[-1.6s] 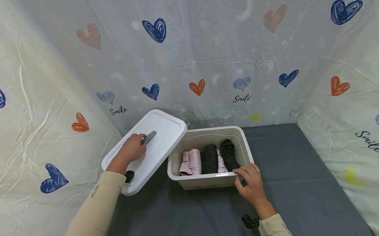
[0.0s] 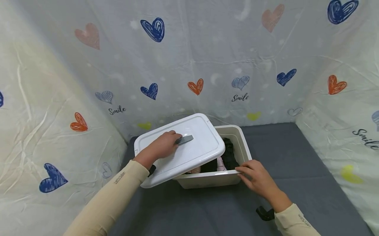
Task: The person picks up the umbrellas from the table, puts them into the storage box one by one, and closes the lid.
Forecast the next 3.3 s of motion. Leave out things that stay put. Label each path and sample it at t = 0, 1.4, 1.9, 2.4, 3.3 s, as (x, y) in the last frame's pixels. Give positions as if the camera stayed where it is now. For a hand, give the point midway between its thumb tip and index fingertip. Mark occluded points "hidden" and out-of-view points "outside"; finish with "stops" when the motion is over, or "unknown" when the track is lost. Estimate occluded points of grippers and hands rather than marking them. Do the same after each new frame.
white storage box lid with gray handle: (179, 149) (200, 150) (207, 151) (209, 151) hidden
left hand: (170, 141) (191, 143) (196, 144) (199, 145) unknown
right hand: (225, 171) (235, 171) (234, 168) (234, 167) unknown

